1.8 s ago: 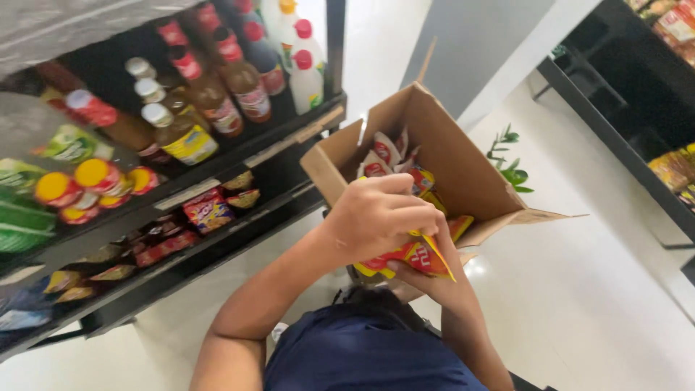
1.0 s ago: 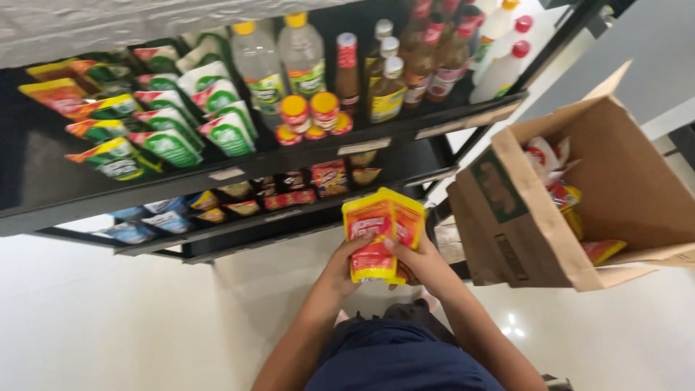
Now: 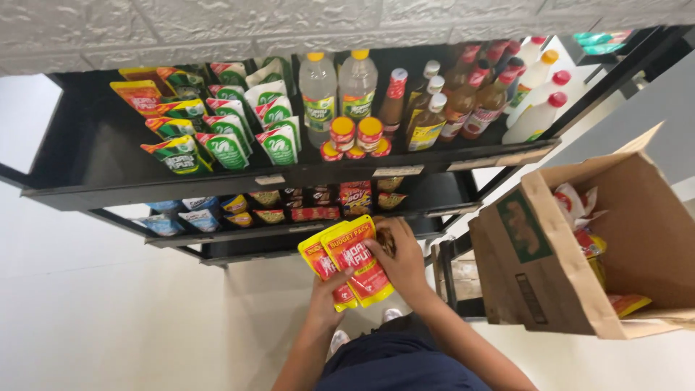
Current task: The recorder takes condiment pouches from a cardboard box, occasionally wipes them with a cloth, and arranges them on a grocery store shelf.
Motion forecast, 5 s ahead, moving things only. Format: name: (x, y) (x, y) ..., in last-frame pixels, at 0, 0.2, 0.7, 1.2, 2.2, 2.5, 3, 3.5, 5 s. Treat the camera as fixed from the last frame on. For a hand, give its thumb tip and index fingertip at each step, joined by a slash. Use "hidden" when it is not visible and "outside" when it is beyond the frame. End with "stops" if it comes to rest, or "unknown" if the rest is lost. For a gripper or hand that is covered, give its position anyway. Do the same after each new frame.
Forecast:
orange patterned cloth: (384, 239) (423, 205) (386, 220) (403, 222) (427, 242) (396, 233) (324, 256) (205, 304) outside
red and yellow Datu Puti pouch: (359, 261) (380, 259) (416, 269) (426, 274) (405, 247) (383, 246) (329, 291) (208, 312) outside
red and yellow Datu Puti pouch: (325, 266) (345, 262) (382, 256) (394, 260) (367, 248) (353, 266) hidden hidden hidden
left hand: (350, 269)/(346, 250) (368, 265)/(367, 248) (402, 257)/(397, 241) (411, 264)/(405, 249) (391, 252)/(381, 238) (374, 265)/(359, 252) (342, 286)/(336, 280) (227, 308)/(217, 292) (24, 285)/outside
right hand: (365, 241)/(375, 230) (406, 226)/(427, 206) (403, 222)/(396, 196) (417, 225)/(408, 201) (410, 252)/(407, 228) (379, 251)/(384, 231) (324, 263)/(323, 264) (213, 320)/(192, 300) outside

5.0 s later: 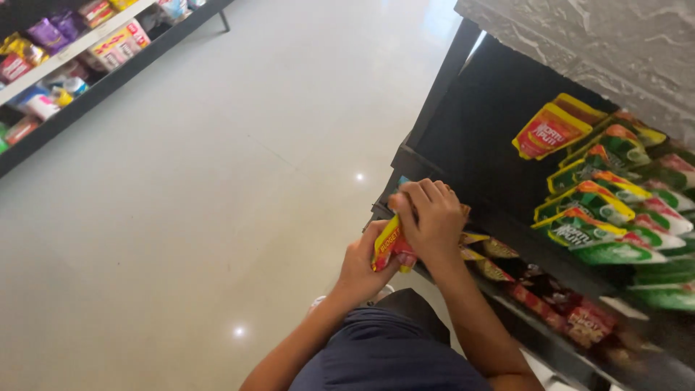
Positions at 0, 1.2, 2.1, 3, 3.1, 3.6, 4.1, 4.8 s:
orange patterned cloth: (397, 202) (448, 246) (505, 183) (488, 155) (486, 157) (431, 190) (454, 208) (485, 231)
red and yellow Datu Puti pouch: (389, 243) (434, 210) (508, 163) (544, 123) (543, 126) (571, 126) stops
red and yellow Datu Puti pouch: hidden (395, 218) (447, 149) (446, 151) (444, 154) (454, 178) (430, 220) (424, 265)
left hand: (407, 255)/(393, 225) (417, 237)/(415, 218) (461, 170)/(457, 137) (462, 170)/(458, 140) (461, 171)/(455, 143) (439, 168)/(457, 168) (423, 220)/(441, 220) (420, 237)/(433, 255)
right hand: (398, 194)/(406, 185) (430, 240)/(459, 220) (519, 163)/(530, 161) (497, 152)/(510, 128) (498, 155)/(505, 136) (434, 202)/(451, 177) (433, 232)/(444, 213) (486, 242)/(493, 231)

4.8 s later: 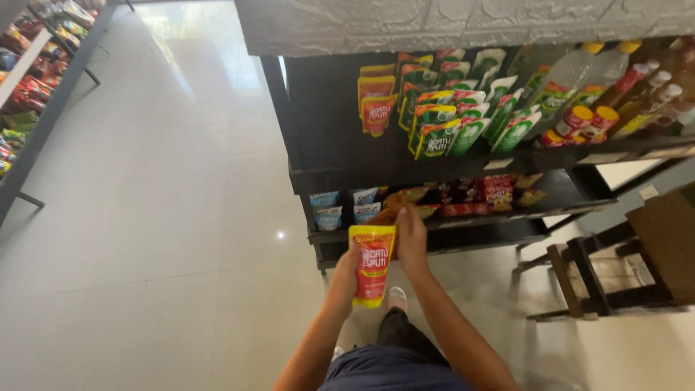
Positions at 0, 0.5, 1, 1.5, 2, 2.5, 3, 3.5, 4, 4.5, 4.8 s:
orange patterned cloth: (393, 206) (383, 285) (374, 198) (387, 242) (381, 188) (377, 180) (371, 171) (412, 237) (525, 290) (694, 323) outside
red and yellow Datu Puti pouch: (371, 263) (377, 233) (392, 243) (381, 193) (366, 124) (372, 130) (371, 119) (385, 128) (385, 128) hidden hidden
left hand: (354, 245)/(372, 251) (366, 225)/(361, 218) (380, 217)/(380, 212) (375, 205)/(363, 184) (360, 132)/(352, 118) (358, 152)/(342, 134) (369, 147)/(351, 124) (404, 229)/(403, 224) (536, 298)/(519, 274) (677, 317)/(681, 305) outside
right hand: (399, 213)/(398, 202) (387, 257)/(386, 233) (401, 210)/(382, 200) (399, 213)/(398, 200) (383, 165)/(387, 169) (366, 164)/(368, 151) (365, 152)/(367, 141) (425, 217)/(424, 215) (558, 288)/(553, 293) outside outside

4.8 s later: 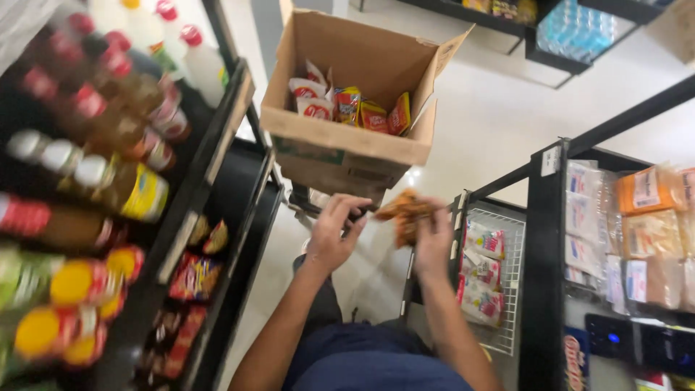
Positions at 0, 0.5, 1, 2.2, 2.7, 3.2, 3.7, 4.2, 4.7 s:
orange patterned cloth: (407, 215) (423, 122) (441, 97) (432, 92) (426, 94) (453, 93) (446, 181) (487, 199) (452, 267)
red and yellow Datu Puti pouch: (375, 118) (375, 118) (375, 118) (386, 140) (386, 127) (387, 105) (424, 106) (463, 173) (423, 268)
red and yellow Datu Puti pouch: (400, 114) (400, 114) (400, 114) (400, 114) (410, 105) (426, 90) (477, 95) (506, 141) (428, 238)
left hand: (366, 220)/(369, 202) (343, 101)/(341, 87) (375, 92)/(364, 84) (381, 138)/(386, 128) (383, 149)/(393, 146) (388, 95)/(404, 96) (438, 86)/(450, 75) (479, 143)/(498, 123) (427, 250)/(439, 255)
right hand: (420, 212)/(420, 202) (430, 96)/(436, 109) (444, 104)/(455, 101) (431, 94)/(431, 86) (426, 100)/(426, 92) (471, 94)/(471, 83) (409, 171)/(443, 152) (445, 186)/(514, 174) (442, 263)/(453, 262)

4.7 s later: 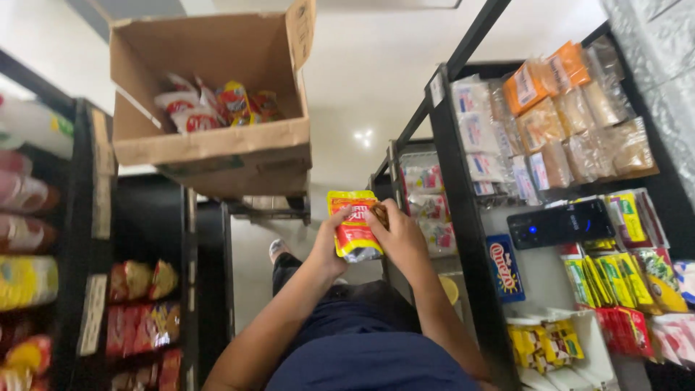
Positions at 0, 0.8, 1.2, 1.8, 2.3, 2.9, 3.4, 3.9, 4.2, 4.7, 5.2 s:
orange patterned cloth: (379, 215) (310, 319) outside outside outside outside outside outside outside outside outside
red and yellow Datu Puti pouch: (355, 226) (299, 323) (302, 371) outside outside outside outside outside outside outside outside
red and yellow Datu Puti pouch: (350, 197) hidden hidden outside outside outside outside outside outside outside outside
left hand: (351, 208)/(367, 208) (288, 306)/(297, 292) (298, 368)/(308, 353) outside outside outside outside outside outside outside outside
right hand: (368, 215)/(380, 210) (319, 356)/(302, 336) outside outside outside outside outside outside outside outside outside

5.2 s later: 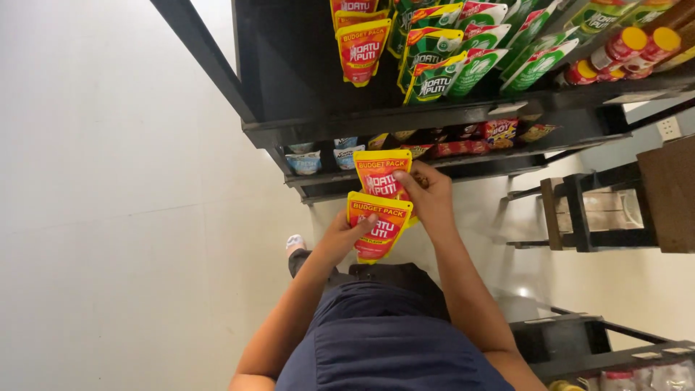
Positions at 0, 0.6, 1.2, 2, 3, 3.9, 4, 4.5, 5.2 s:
orange patterned cloth: (419, 179) (403, 166) (383, 149) (399, 51) (362, 155) (365, 186) (347, 201) (407, 207) (358, 163)
red and yellow Datu Puti pouch: (384, 178) (400, 199) (356, 124) (366, 63) (372, 81) stops
red and yellow Datu Puti pouch: (377, 227) (396, 232) (352, 151) (322, 153) (349, 169) (326, 171) (318, 182) (371, 198) (379, 217)
left hand: (374, 218)/(379, 214) (395, 233)/(393, 211) (359, 157)/(352, 139) (315, 137)/(324, 140) (334, 164)/(357, 157) (330, 171)/(335, 164) (301, 171)/(313, 165) (357, 178)/(337, 164) (384, 200)/(376, 177)
right hand: (399, 173)/(400, 172) (378, 174)/(396, 171) (369, 117)/(370, 106) (373, 71)/(382, 40) (363, 187)/(361, 152) (352, 219)/(350, 195) (375, 213)/(371, 201) (388, 194)/(379, 180) (376, 171)/(371, 145)

